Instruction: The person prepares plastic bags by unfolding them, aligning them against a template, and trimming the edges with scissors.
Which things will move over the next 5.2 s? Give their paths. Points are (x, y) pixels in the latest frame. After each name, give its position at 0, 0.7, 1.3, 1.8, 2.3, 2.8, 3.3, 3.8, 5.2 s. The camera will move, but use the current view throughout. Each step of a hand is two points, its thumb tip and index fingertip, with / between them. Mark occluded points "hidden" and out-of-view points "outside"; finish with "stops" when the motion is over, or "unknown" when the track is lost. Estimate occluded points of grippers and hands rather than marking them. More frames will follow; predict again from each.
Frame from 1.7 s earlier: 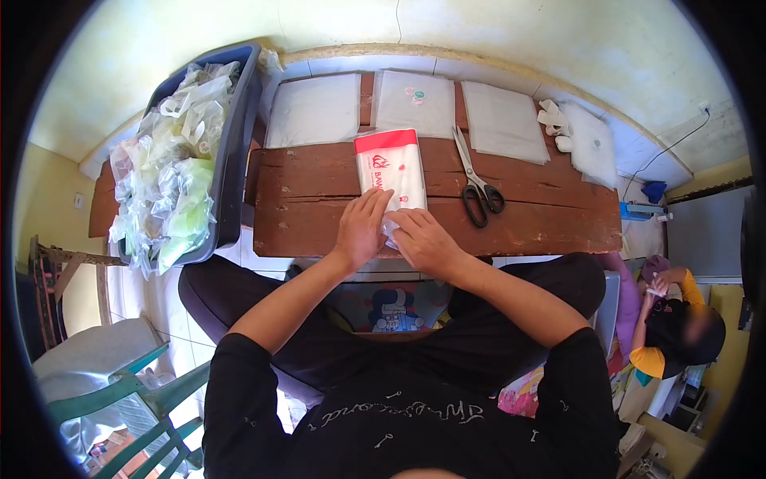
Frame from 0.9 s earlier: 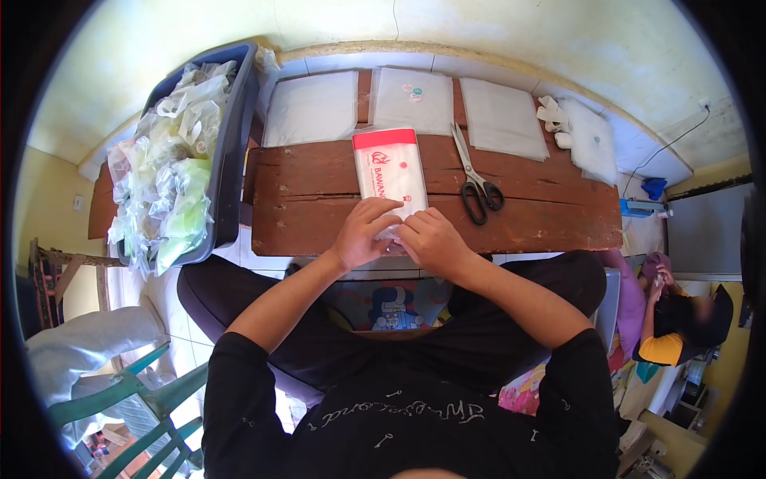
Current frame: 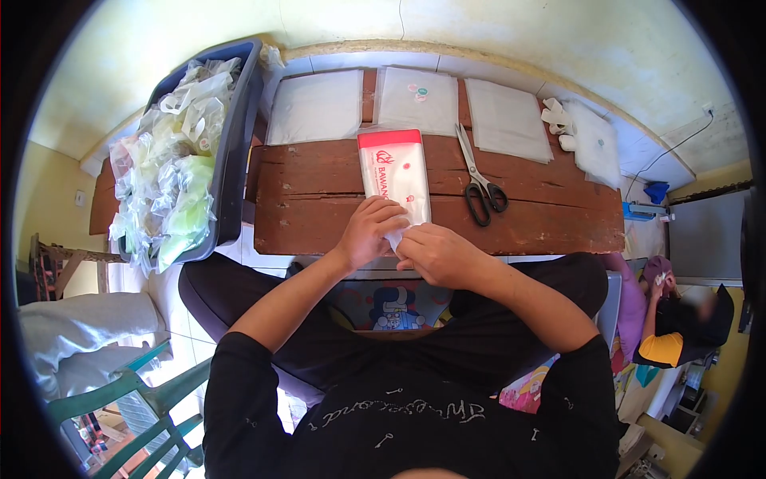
clear plastic bag: (395, 238) (396, 244) (450, 208) (427, 177) (438, 171) (413, 203) (397, 175) (395, 171) (404, 180)
left hand: (397, 240)/(404, 222) (402, 248)/(414, 226) (411, 257)/(423, 223) (369, 187)/(366, 156) (350, 189)/(360, 180) (351, 219)/(353, 223) (306, 180)/(310, 181) (323, 182)/(325, 166) (319, 163)/(303, 128)
right hand: (400, 272)/(409, 257) (405, 262)/(412, 256) (504, 134)/(502, 138) (511, 111)/(496, 113) (508, 132)/(501, 128) (461, 176)/(468, 168) (469, 167)/(470, 171) (477, 150)/(477, 158) (496, 171)/(499, 165)

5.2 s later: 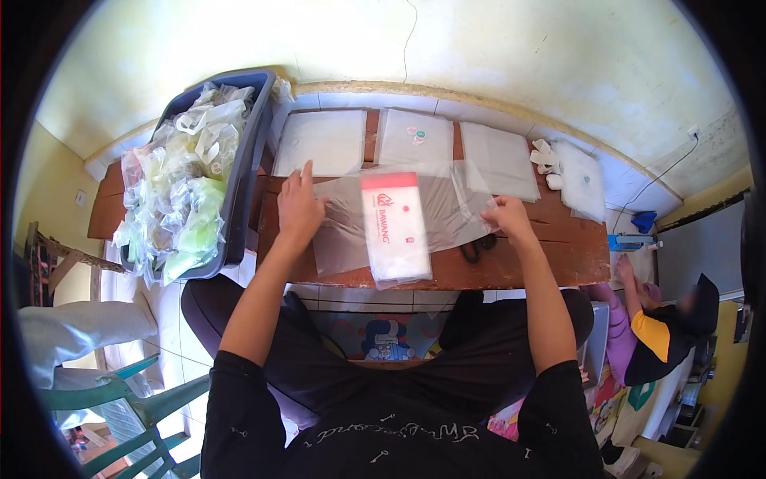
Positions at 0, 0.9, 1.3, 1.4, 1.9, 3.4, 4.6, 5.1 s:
clear plastic bag: (401, 218) (367, 219) (366, 210) (365, 210) (365, 212) (356, 227) stops
left hand: (323, 197)/(311, 164) (413, 219)/(407, 193) (408, 210)/(398, 189) (408, 210)/(396, 188) (409, 226)/(398, 196) (317, 262)/(309, 269) (316, 268)/(306, 271) (315, 270)/(305, 270)
right hand: (486, 210)/(489, 205) (400, 206)/(401, 195) (429, 204)/(436, 193) (429, 209)/(436, 205) (415, 211)/(420, 210) (403, 229)/(416, 212) (379, 270)/(369, 248) (384, 267)/(377, 250)

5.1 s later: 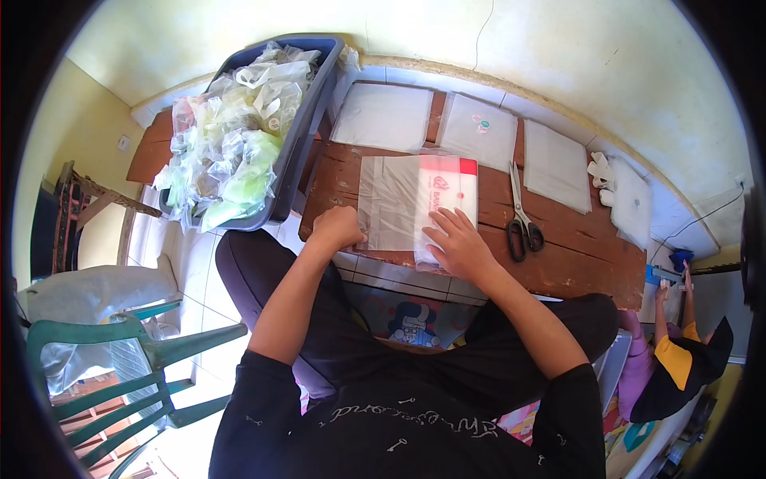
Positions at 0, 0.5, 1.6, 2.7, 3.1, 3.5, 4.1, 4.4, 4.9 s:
left hand: (360, 240)/(350, 239) (406, 201)/(392, 166) (407, 204)/(400, 177) (404, 202)/(407, 179) unknown
right hand: (431, 249)/(428, 231) (430, 250)/(427, 232) (460, 210)/(461, 204) (454, 201)/(466, 196) (457, 200)/(465, 198) (462, 199)/(469, 195) (411, 197)/(428, 170) (432, 200)/(452, 172) (499, 213)/(510, 196)

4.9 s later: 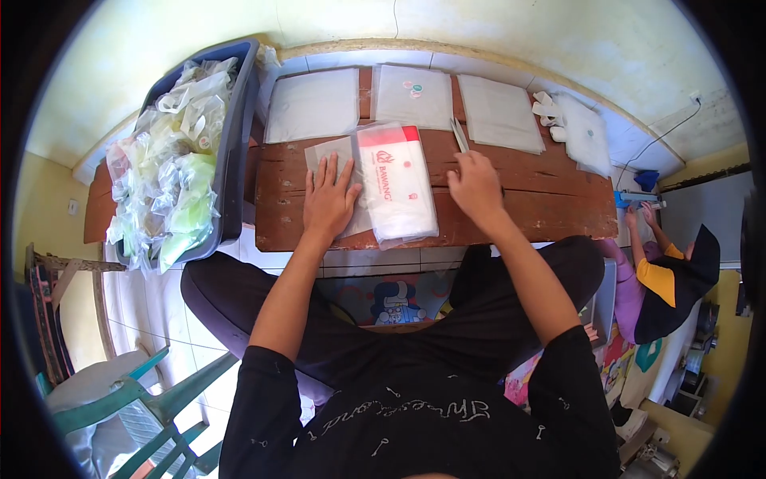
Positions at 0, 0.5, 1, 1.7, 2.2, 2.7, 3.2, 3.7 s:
black-handled scissors: (468, 153) (478, 169) (481, 170) (479, 169) (477, 225) (475, 266) stops
right hand: (450, 172)/(458, 152) (480, 198)/(487, 178) (480, 189)/(482, 171) (477, 188)/(481, 171) (468, 241)/(476, 224) (465, 285)/(481, 268) stops

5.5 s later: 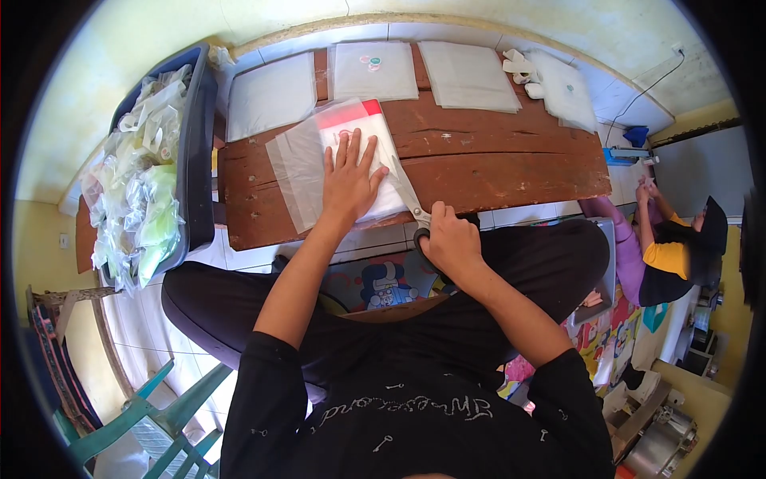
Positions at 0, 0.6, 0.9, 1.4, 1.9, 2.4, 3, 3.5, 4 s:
black-handled scissors: (418, 212) (420, 210) (424, 212) (420, 209) (415, 200) (408, 182) (401, 160) (393, 137) (423, 97)
right hand: (425, 234)/(440, 219) (430, 230)/(441, 215) (435, 231)/(445, 217) (432, 228)/(442, 213) (428, 217)/(438, 203) (424, 201)/(434, 188) (419, 175)/(427, 162) (414, 151)/(420, 141) (436, 115)/(444, 106)

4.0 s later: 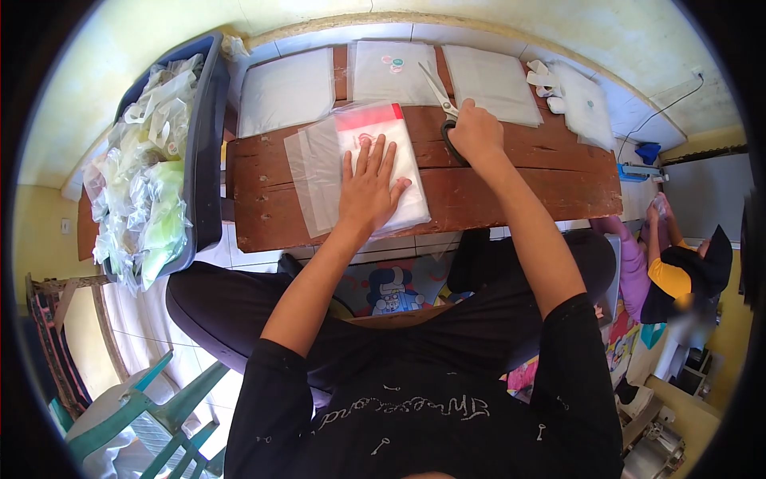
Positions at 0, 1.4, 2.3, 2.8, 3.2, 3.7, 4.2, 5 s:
clear plastic bag: (342, 169) (354, 169) (379, 141) (390, 163) (399, 173) (367, 161) (343, 169) (470, 90)
black-handled scissors: (449, 108) (453, 133) stops
left hand: (406, 179)/(391, 143) (307, 168)/(304, 147) (328, 146)/(314, 127) (346, 153)/(334, 123) (351, 154)/(352, 142) (317, 132)/(321, 132) (310, 129)/(313, 129) (431, 65)/(430, 69)
right hand: (459, 125)/(468, 117) (411, 187)/(421, 173) (442, 112)/(437, 114) (437, 111)/(432, 114) (431, 118)/(426, 118) (422, 137)/(417, 128) (406, 168)/(405, 168) (519, 76)/(524, 70)

